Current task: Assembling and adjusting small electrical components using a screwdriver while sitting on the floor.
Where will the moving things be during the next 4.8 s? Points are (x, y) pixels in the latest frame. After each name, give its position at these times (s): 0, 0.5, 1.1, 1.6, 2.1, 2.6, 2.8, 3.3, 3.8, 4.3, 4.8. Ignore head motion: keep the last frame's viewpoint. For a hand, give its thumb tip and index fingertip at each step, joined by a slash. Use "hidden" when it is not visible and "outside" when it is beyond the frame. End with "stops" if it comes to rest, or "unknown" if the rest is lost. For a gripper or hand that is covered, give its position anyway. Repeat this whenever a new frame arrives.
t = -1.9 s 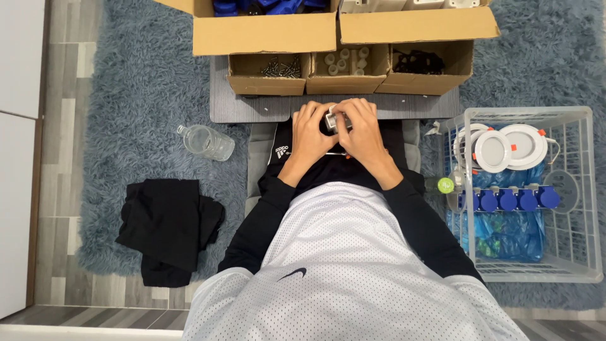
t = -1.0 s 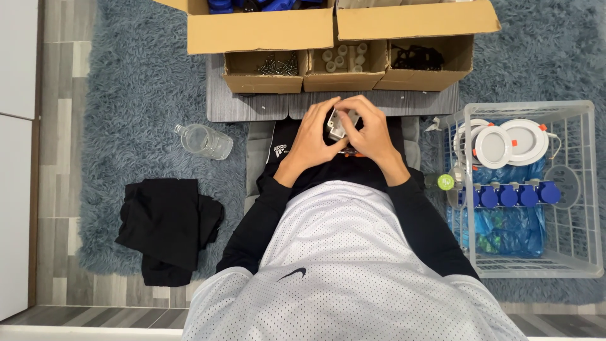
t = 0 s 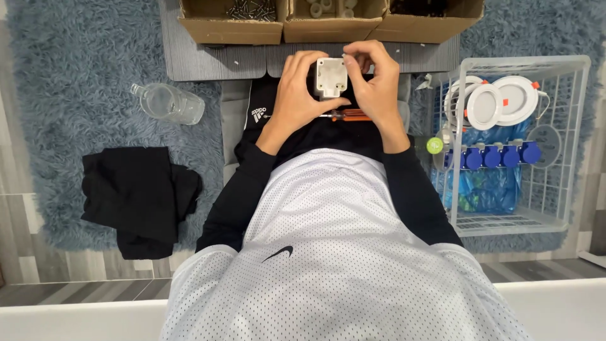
left hand: (347, 103)/(326, 55) (342, 101)/(327, 54) (335, 101)/(327, 53) (336, 96)/(329, 45) (332, 98)/(326, 44) (336, 94)/(327, 43) (335, 94)/(326, 43) (336, 93)/(325, 43) (338, 94)/(327, 43) (334, 95)/(323, 45) (338, 90)/(325, 52)
right hand: (346, 62)/(346, 52) (353, 68)/(351, 60) (349, 75)/(349, 67) (322, 82)/(318, 83) (322, 82)/(316, 81) (322, 80)/(314, 81) (321, 79)/(314, 79) (320, 77)/(314, 78) (322, 76)/(316, 76) (346, 67)/(347, 63) (360, 54)/(358, 48)

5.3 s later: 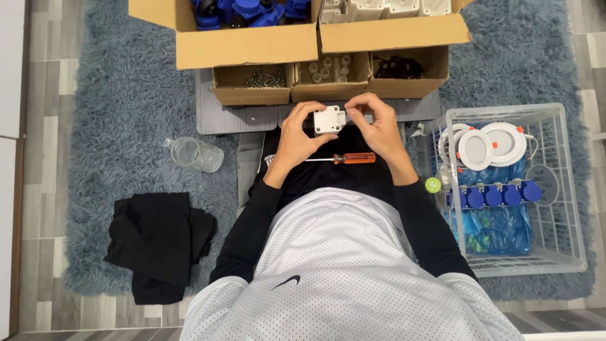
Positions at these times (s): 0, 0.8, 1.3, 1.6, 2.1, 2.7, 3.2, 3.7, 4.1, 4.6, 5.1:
right hand: (348, 110)/(346, 106) (334, 111)/(329, 107) (327, 108)/(323, 108) stops

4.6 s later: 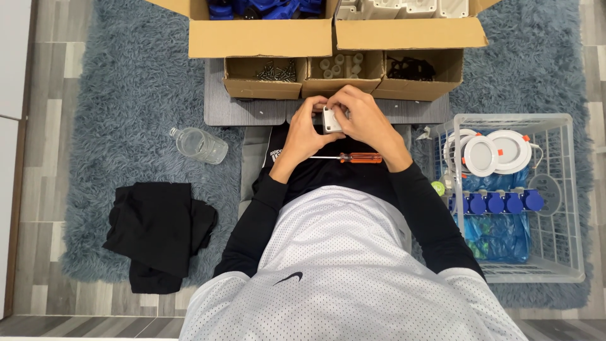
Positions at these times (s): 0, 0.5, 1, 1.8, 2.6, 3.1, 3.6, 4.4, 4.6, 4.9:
white plastic junction box: (332, 119) (333, 119) (333, 121) (333, 119) (332, 120) (333, 120) (333, 120) (326, 121) (333, 124) (343, 130)
left hand: (344, 138)/(328, 102) (344, 138)/(327, 102) (344, 139)/(328, 102) (342, 138)/(327, 102) (342, 138)/(326, 102) (342, 137)/(327, 102) (342, 138)/(328, 102) (316, 113)/(325, 105) (329, 129)/(329, 102) (343, 148)/(340, 111)
right hand: (338, 109)/(331, 107) (337, 109)/(329, 107) (337, 110)/(331, 108) (338, 106)/(333, 107) (336, 109)/(331, 108) (336, 110)/(331, 111) (337, 111)/(334, 111) (366, 112)/(359, 109) (360, 117)/(358, 108) (350, 133)/(346, 110)

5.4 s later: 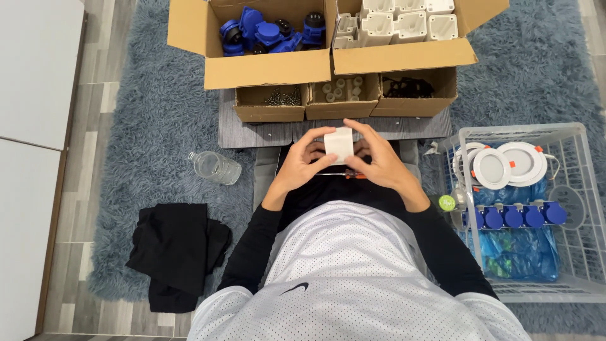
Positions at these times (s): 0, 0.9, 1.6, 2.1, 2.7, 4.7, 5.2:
white plastic junction box: (339, 146) (337, 145) (338, 144) (337, 143) (336, 143) hidden (330, 28)
left hand: (336, 158)/(333, 129) (329, 151)/(330, 121) (339, 160)/(335, 127) (338, 158)/(334, 125) (337, 159)/(332, 126) (303, 328)/(371, 300) (300, 336)/(364, 311)

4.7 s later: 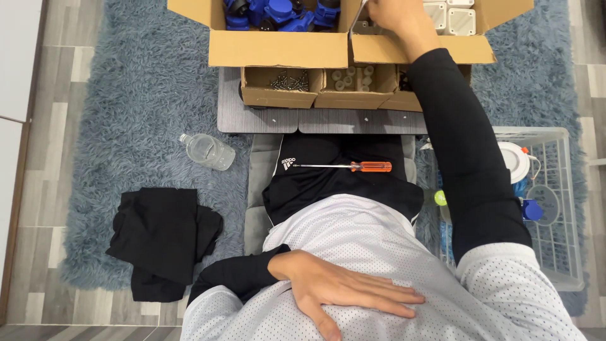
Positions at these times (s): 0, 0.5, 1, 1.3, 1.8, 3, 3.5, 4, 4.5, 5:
white socket box with blue cap: (532, 210) (532, 210) (532, 210) (532, 210) (532, 210) (564, 166) (348, 136) (329, 127) stops
small translucent plastic plug: hidden hidden hidden hidden hidden hidden (344, 132) (326, 123) stops
left hand: (334, 337)/(405, 309) outside/(399, 320) outside/(408, 329) outside/(422, 329) (363, 276)/(390, 223) (361, 184)/(367, 167) (346, 156)/(344, 126) (326, 137)/(332, 114) (331, 126)/(329, 115) (329, 125)/(339, 115)

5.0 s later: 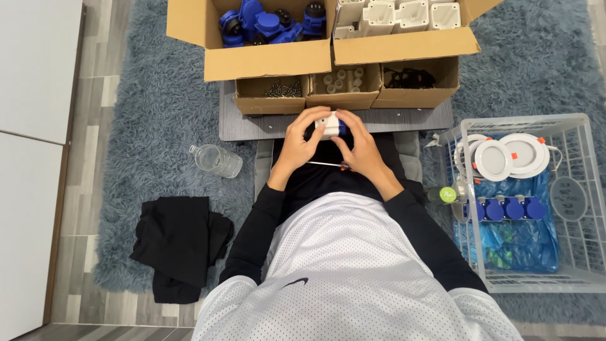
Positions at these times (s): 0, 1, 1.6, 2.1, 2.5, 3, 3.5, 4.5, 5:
small translucent plastic plug: (322, 122) (323, 120) (322, 120) (324, 119) (335, 89) hidden hidden hidden hidden
left hand: (323, 125)/(331, 114) (330, 124)/(324, 116) (329, 123)/(327, 115) (325, 125)/(331, 114) (344, 97)/(334, 96) (347, 185)/(348, 169) (328, 166)/(329, 164) (327, 165)/(329, 162) (325, 160)/(327, 159)
right hand: (332, 136)/(336, 112) (332, 136)/(336, 113) (332, 136)/(337, 114) (332, 136)/(337, 113) (331, 139)/(337, 116) (339, 143)/(341, 117) (354, 195)/(346, 180) (360, 193)/(353, 191) (359, 196)/(352, 187)

